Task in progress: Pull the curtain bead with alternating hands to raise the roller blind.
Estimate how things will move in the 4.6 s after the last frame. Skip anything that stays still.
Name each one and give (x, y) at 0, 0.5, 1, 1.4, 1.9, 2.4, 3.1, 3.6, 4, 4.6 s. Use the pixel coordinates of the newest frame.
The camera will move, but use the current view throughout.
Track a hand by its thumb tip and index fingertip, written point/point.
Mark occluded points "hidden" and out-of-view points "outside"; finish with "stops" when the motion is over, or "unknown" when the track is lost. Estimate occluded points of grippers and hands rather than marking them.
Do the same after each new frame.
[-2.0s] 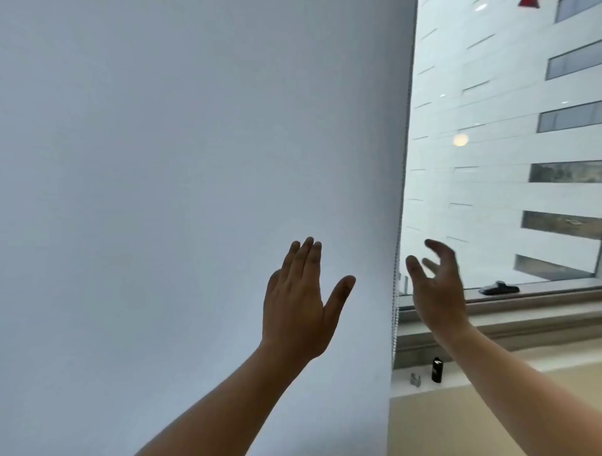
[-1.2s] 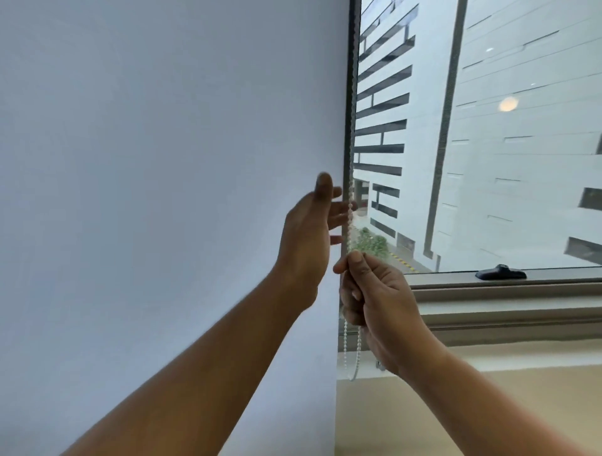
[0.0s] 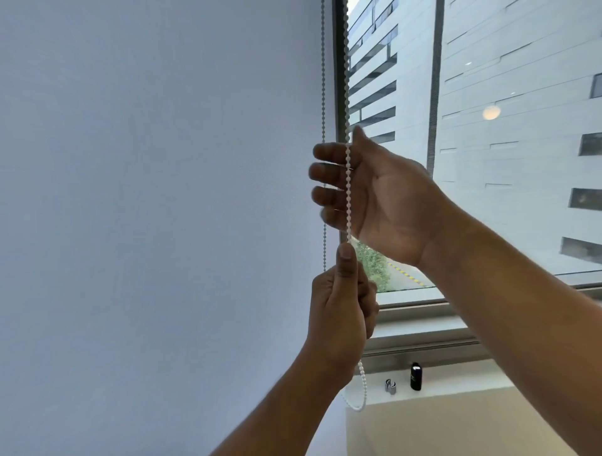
white bead chain: (349, 216) (362, 259) (369, 270) (349, 266) (349, 212) (344, 241) (353, 234) (339, 238) (341, 247) (339, 251)
grey roller blind: (167, 226) (168, 257) (161, 272) (152, 249) (158, 226) (161, 230) (169, 267) (163, 236) (168, 248) (168, 247)
left hand: (349, 248)/(350, 299) (356, 296)/(359, 353) (307, 286)/(369, 326) (338, 185)/(393, 234) (348, 228)/(348, 288) (342, 273)/(352, 330) (349, 327)/(353, 380) (311, 190)/(356, 224) (329, 179)/(328, 232) (337, 280)/(343, 334)
right hand: (352, 131)/(317, 156) (370, 185)/(363, 210) (377, 281)/(366, 313) (353, 337)/(348, 371) (371, 385)/(360, 404) (381, 224)/(350, 248) (351, 239)/(347, 262) (340, 285)/(334, 308) (342, 290)/(344, 318) (353, 263)/(339, 283)

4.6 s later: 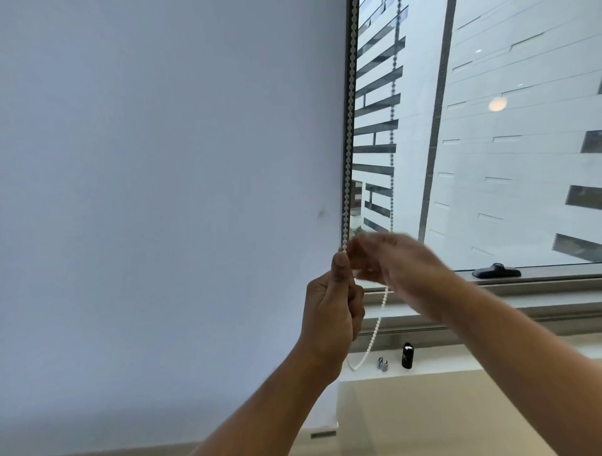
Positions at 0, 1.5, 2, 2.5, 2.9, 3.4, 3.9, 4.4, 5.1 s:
white bead chain: (345, 226) (334, 182) (343, 214) (354, 205) (353, 246) (335, 223) (347, 157) (362, 218) (363, 255)
grey roller blind: (171, 221) (137, 196) (160, 193) (169, 189) (167, 206) (147, 178) (147, 168) (178, 150) (162, 173)
left hand: (342, 253)/(345, 304) (326, 166)/(332, 227) (339, 241)/(340, 298) (349, 245)/(355, 301) (342, 253)/(349, 310) (308, 189)/(354, 226) (342, 166)/(344, 228) (361, 266)/(368, 322) (339, 262)/(376, 321)
right hand: (357, 239)/(342, 258) (330, 288)/(332, 320) (340, 352)/(337, 382) (358, 133)/(331, 163) (370, 160)/(366, 188) (337, 281)/(334, 315) (338, 290)/(342, 323) (373, 214)/(345, 239) (385, 154)/(378, 196)

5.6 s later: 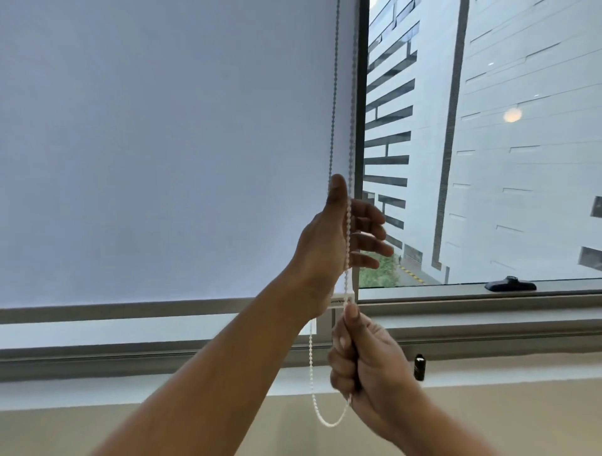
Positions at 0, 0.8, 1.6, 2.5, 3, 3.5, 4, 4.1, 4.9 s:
white bead chain: (349, 235) (346, 220) (353, 224) (342, 210) (367, 212) (357, 237) (331, 176) (323, 179) (354, 191)
grey roller blind: (177, 158) (183, 132) (177, 162) (186, 101) (188, 83) (182, 90) (177, 52) (175, 54) (189, 37)
left hand: (339, 179)/(383, 226) (341, 267)/(349, 310) (320, 277)/(346, 321) (339, 229)/(346, 279) (363, 301)/(364, 345) (316, 250)/(357, 289) (325, 186)/(320, 235) (320, 190)/(311, 237) (347, 291)/(345, 336)
right hand: (354, 305)/(348, 344) (382, 256)/(364, 278) (359, 226)/(350, 247) (363, 277)/(336, 302) (372, 185)/(356, 219) (363, 257)/(358, 296) (327, 311)/(333, 347) (322, 314)/(312, 340) (354, 196)/(350, 221)

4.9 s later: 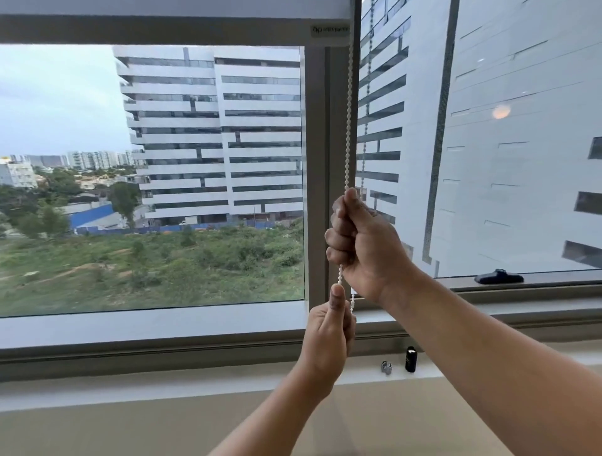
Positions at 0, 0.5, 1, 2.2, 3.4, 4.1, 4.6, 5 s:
white bead chain: (347, 183) (330, 231) (325, 172) (345, 209) (343, 191) (342, 200) (325, 175) (330, 194)
left hand: (341, 285)/(338, 329) (300, 219)/(340, 253) (318, 181)/(328, 230) (299, 226)/(328, 242) (342, 267)/(348, 314) (305, 245)/(343, 290) (315, 174)/(326, 222) (328, 210)/(334, 258)
right hand: (347, 188)/(343, 214) (330, 293)/(333, 320) (317, 296)/(314, 324) (350, 225)/(342, 252) (355, 178)/(322, 197) (345, 207)/(337, 230) (317, 300)/(319, 327) (337, 267)/(316, 282)

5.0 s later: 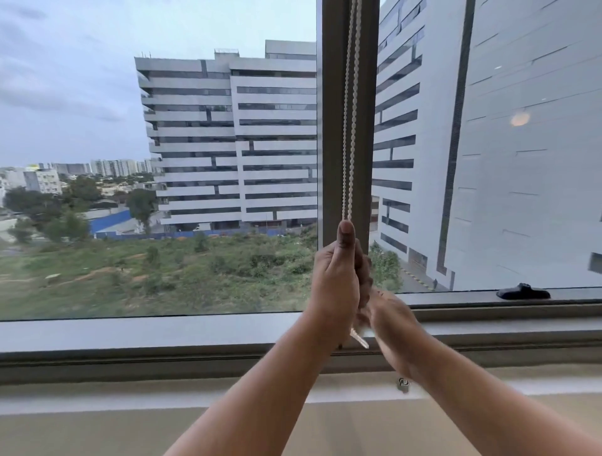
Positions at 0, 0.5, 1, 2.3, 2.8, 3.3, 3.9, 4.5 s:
white bead chain: (349, 207) (362, 218) (353, 247) (360, 215) (359, 226) (345, 170) (353, 206) (363, 196)
left hand: (346, 223)/(354, 273) (361, 302)/(361, 347) (314, 256)/(356, 297) (359, 298)/(363, 340) (311, 256)/(350, 281) (336, 174)/(350, 220) (352, 282)/(368, 322) (340, 281)/(365, 313)
right hand: (354, 280)/(332, 295) (367, 203)/(351, 228) (355, 274)/(352, 301) (363, 196)/(347, 220) (362, 245)/(355, 269) (332, 311)/(338, 338) (365, 240)/(340, 255) (366, 185)/(360, 213)

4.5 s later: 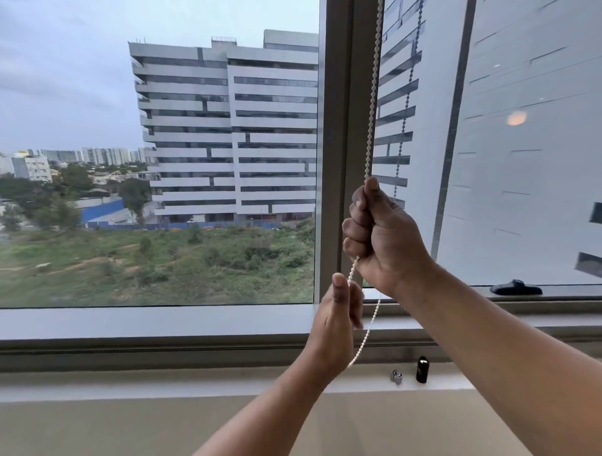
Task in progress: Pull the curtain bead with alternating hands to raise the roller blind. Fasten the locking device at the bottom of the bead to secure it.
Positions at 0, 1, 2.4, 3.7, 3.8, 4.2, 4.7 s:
white bead chain: (367, 188) (352, 169) (351, 196) (369, 313) (363, 316) (348, 315) (372, 308)
left hand: (342, 273)/(364, 306) (348, 178)/(359, 227) (334, 137)/(375, 174) (364, 391)/(369, 386) (361, 392)/(363, 387) (344, 389)/(341, 382) (366, 365)/(364, 362)
right hand: (370, 177)/(363, 205) (336, 284)/(324, 317) (347, 243)/(347, 273) (351, 395)/(342, 390) (347, 396)/(338, 389) (332, 398)/(331, 385) (367, 375)/(360, 366)

